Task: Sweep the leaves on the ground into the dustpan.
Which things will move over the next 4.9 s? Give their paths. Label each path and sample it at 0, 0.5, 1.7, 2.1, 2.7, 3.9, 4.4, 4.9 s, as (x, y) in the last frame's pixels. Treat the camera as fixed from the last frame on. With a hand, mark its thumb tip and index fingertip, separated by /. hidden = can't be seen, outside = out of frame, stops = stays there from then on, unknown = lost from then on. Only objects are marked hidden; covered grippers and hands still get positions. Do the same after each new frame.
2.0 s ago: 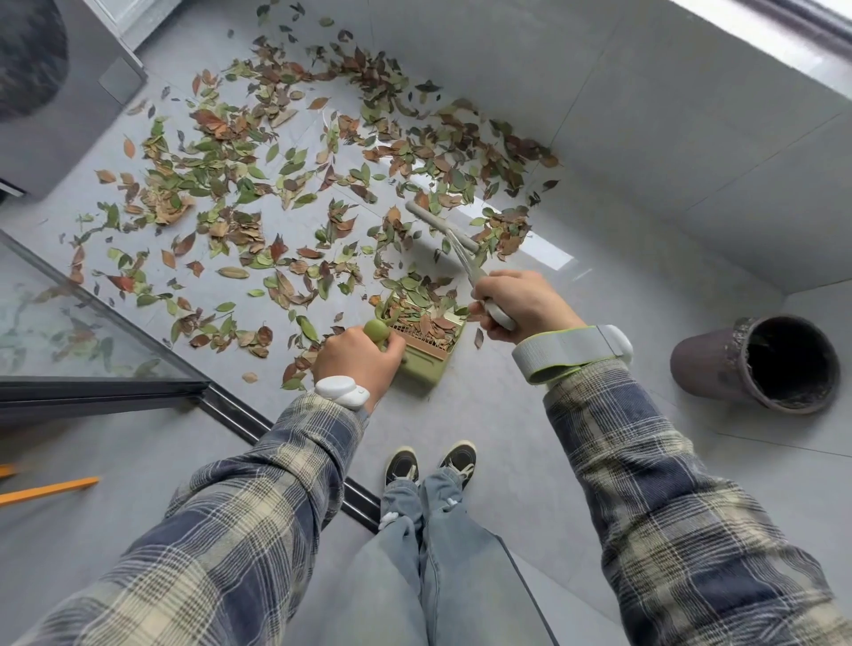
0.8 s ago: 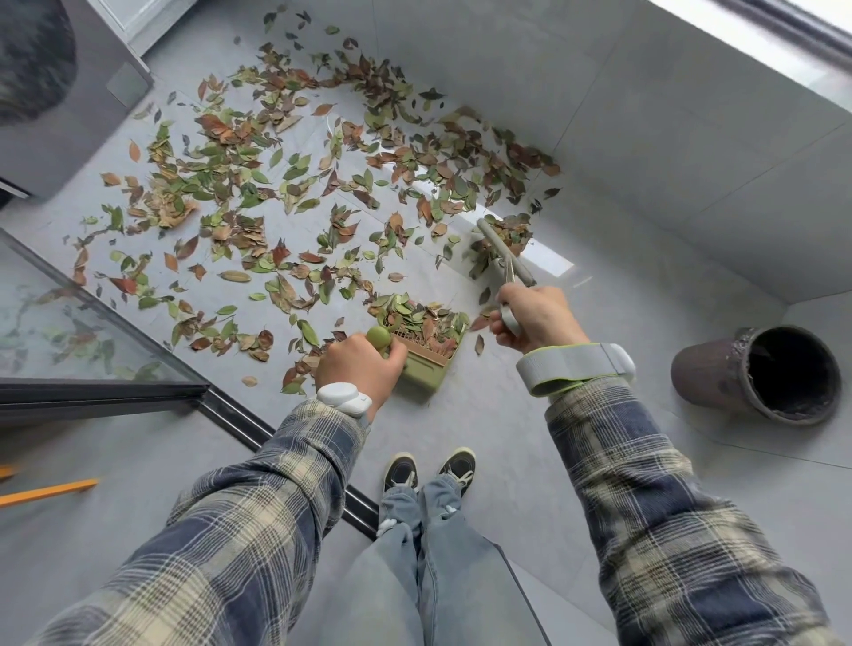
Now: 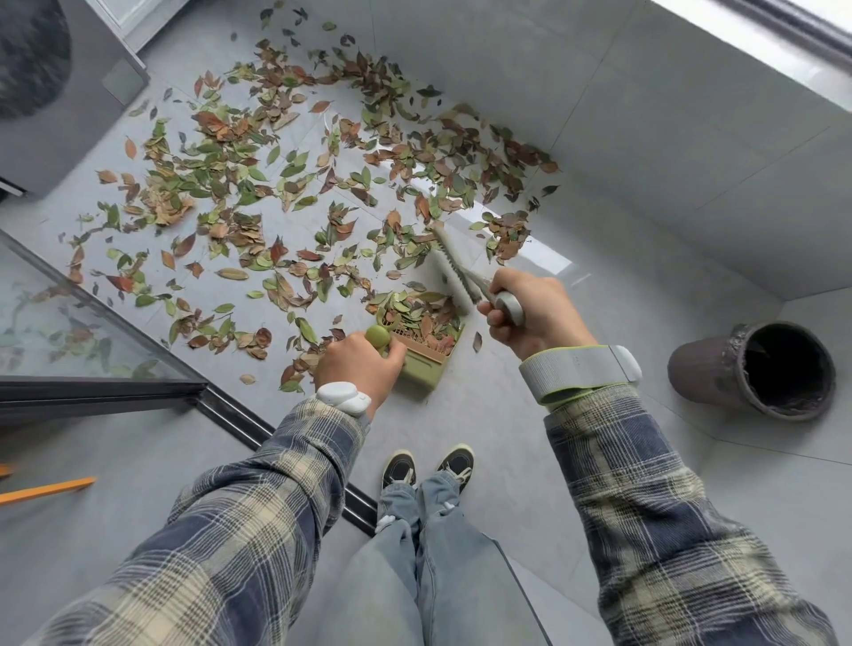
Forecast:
green long-handled dustpan: (421, 346) (422, 349) (425, 347) (427, 348) (423, 348) (408, 353) (404, 361) (461, 318)
grey-green broom: (461, 269) (492, 328) (442, 292) (457, 281) (438, 317) (424, 314) (432, 329) (536, 244)
left hand: (391, 335)/(370, 363) (400, 337)/(379, 367) (398, 332)/(376, 358) (396, 332)/(374, 359) (388, 337)/(364, 363) (381, 341)/(363, 365) (380, 362)/(358, 383) (440, 299)/(407, 322)
right hand: (490, 292)/(493, 293) (498, 318)/(503, 308) (479, 330)/(481, 336) (498, 289)/(499, 294) (489, 335)/(493, 343) (483, 373)/(495, 374) (553, 387)/(555, 381) (658, 354)/(645, 349)

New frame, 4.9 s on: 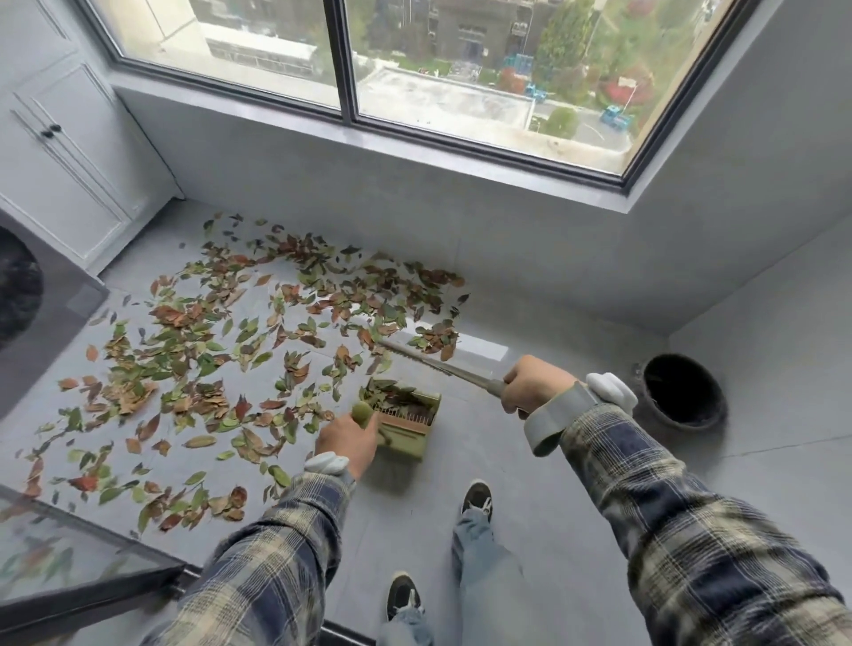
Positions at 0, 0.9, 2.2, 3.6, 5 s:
green long-handled dustpan: (399, 420) (453, 322) (443, 313) (439, 314) (439, 320)
grey-green broom: (426, 360) (480, 256) (454, 251) (449, 253) (455, 280)
left hand: (380, 410)/(362, 434) (433, 329)/(422, 350) (426, 320)/(418, 338) (425, 318)/(415, 336) (431, 325)/(420, 344)
right hand: (516, 407)/(512, 406) (525, 296)/(522, 304) (497, 275)/(496, 281) (487, 290)/(483, 294) (503, 295)/(501, 301)

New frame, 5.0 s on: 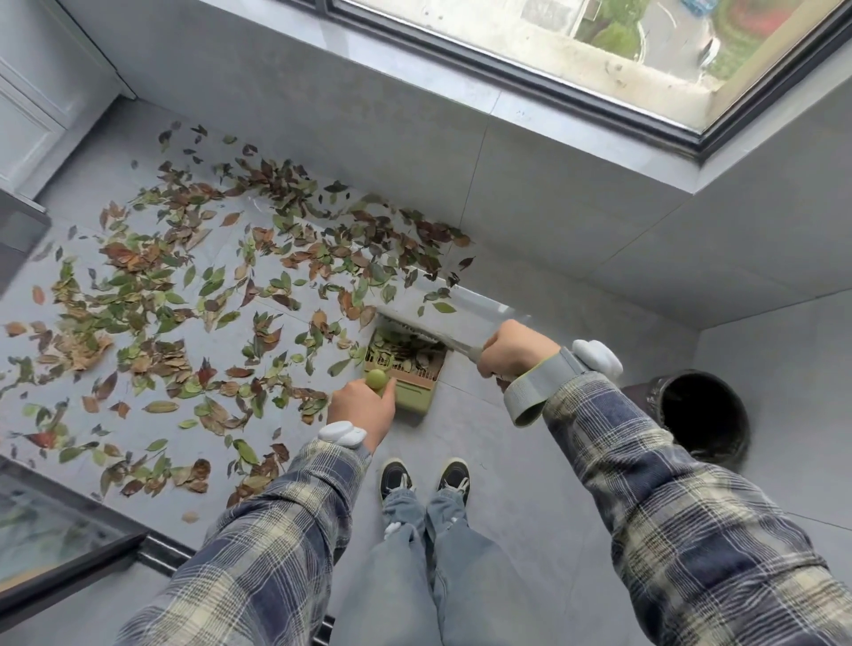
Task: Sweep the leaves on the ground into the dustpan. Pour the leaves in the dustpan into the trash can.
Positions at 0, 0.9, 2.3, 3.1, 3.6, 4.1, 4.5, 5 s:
green long-handled dustpan: (405, 368) (427, 370) (325, 448) outside outside outside outside outside
grey-green broom: (426, 330) (467, 320) (397, 440) outside outside outside outside outside
left hand: (392, 377)/(375, 402) (378, 365)/(349, 400) (296, 387)/(254, 417) (800, 579)/(706, 554) outside outside outside outside
right hand: (492, 368)/(489, 369) (538, 368)/(541, 355) (474, 600)/(495, 555) outside outside outside outside outside

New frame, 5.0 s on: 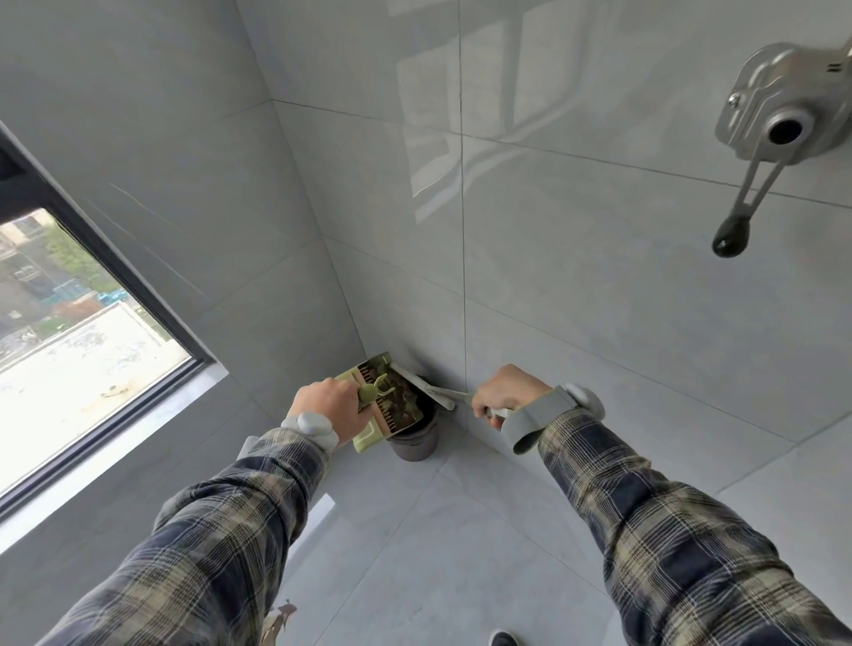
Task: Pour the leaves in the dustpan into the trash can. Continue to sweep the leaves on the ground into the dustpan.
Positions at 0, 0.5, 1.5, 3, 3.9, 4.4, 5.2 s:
green long-handled dustpan: (379, 404) (379, 390) (392, 381) (391, 373) (352, 412) (268, 530) outside
grey-green broom: (430, 388) (440, 383) (456, 381) (447, 374) (407, 362) (267, 439) outside
left hand: (369, 399)/(345, 411) (382, 411)/(364, 417) (391, 403)/(376, 408) (388, 392)/(375, 389) (320, 355)/(295, 373) (190, 477)/(178, 510) outside
right hand: (480, 415)/(487, 419) (494, 416)/(500, 420) (508, 416)/(514, 416) (509, 412)/(514, 414) (470, 392)/(473, 391) (340, 446)/(344, 442) outside

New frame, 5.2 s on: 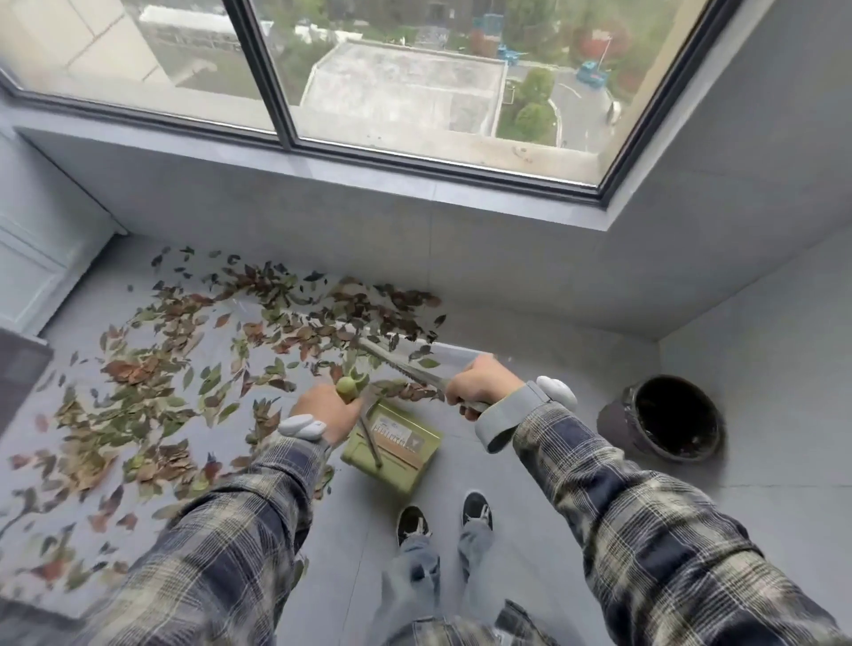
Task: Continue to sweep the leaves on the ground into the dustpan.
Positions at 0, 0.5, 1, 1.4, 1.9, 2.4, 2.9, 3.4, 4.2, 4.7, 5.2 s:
green long-handled dustpan: (393, 446) (382, 461) (387, 470) (398, 428) (417, 425) (416, 420) (406, 397) (396, 395) (402, 400) stops
grey-green broom: (398, 364) (375, 371) (386, 345) (406, 345) (418, 335) (412, 326) (409, 355) (392, 355) (400, 372) (398, 326) (404, 362)
left hand: (370, 390)/(338, 415) (340, 448)/(323, 479) (347, 466)/(333, 495) (370, 434)/(357, 462) (376, 434)/(363, 460) (386, 437)/(375, 463) (387, 412)/(379, 437) (372, 404)/(366, 429) (384, 402)/(378, 424) stops
right hand: (454, 400)/(459, 395) (422, 397)/(421, 388) (439, 386)/(434, 385) (461, 387)/(457, 385) (464, 374)/(460, 376) (461, 371)/(457, 372) (451, 387)/(453, 390) (439, 374)/(440, 374) (445, 364)/(448, 368) (435, 351)/(437, 352) (443, 378)/(444, 383)

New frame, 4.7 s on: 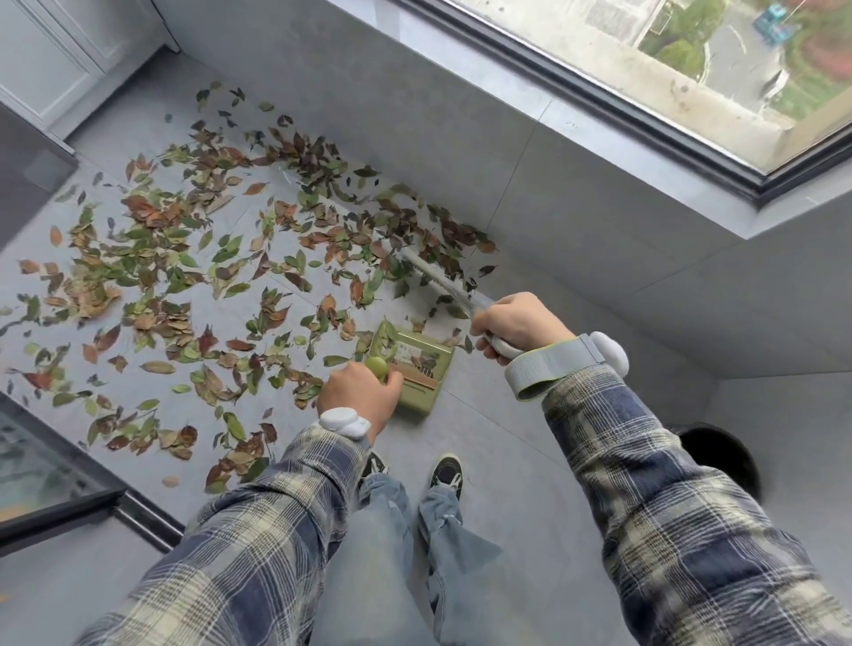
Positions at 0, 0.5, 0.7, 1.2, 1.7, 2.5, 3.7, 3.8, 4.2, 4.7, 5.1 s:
green long-handled dustpan: (410, 368) (417, 369) (418, 367) (419, 368) (418, 364) (420, 363) (420, 366) (420, 368) (412, 383) (406, 395) (404, 379)
grey-green broom: (442, 281) (433, 332) (434, 333) (459, 268) (449, 293) (452, 267) (484, 284) (494, 302) (497, 342) (465, 351) (416, 328)
left hand: (391, 368)/(372, 390) (391, 367)/(374, 388) (389, 369)/(371, 392) (391, 367)/(370, 391) (391, 362)/(371, 386) (391, 360)/(372, 384) (394, 366)/(374, 388) (392, 368)/(373, 391) (379, 385)/(350, 406) (379, 403)/(351, 412) (382, 384)/(357, 395)
right hand: (478, 332)/(480, 334) (475, 371)/(473, 377) (498, 358)/(493, 363) (492, 325)/(490, 323) (474, 349)/(473, 351) (477, 319)/(478, 317) (519, 325)/(516, 316) (526, 334)/(522, 327) (524, 377)/(522, 385) (497, 412)/(502, 413) (513, 372)/(513, 373)

